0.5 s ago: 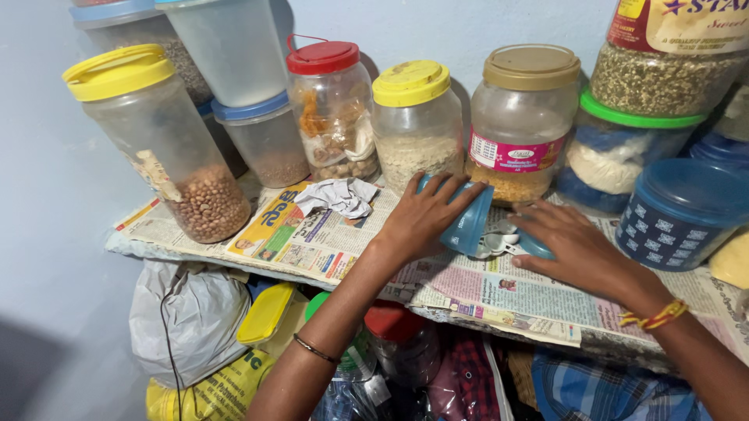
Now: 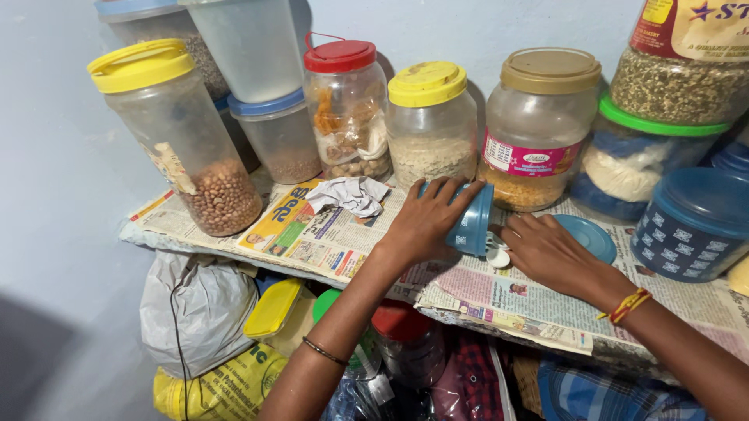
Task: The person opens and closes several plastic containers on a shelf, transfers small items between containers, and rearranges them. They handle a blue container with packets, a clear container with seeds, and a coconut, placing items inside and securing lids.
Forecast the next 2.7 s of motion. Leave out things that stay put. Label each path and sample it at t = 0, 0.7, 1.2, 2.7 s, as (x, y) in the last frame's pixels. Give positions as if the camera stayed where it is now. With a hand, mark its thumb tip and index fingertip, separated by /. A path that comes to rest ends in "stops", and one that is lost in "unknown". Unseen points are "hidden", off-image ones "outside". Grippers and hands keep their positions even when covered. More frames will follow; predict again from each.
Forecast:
small blue patterned container: (468, 219) (459, 202) (487, 225) (502, 240)
round blue lid: (582, 240) (582, 240) (560, 219) (503, 206)
small white packets: (499, 254) (477, 196) (490, 215) hidden
left hand: (451, 255)/(481, 179) (463, 237)/(428, 147) (491, 258)/(451, 171) (476, 243)/(476, 199)
right hand: (509, 255)/(503, 239) (498, 185)/(499, 151) (549, 243)/(565, 195) (506, 261)/(485, 204)

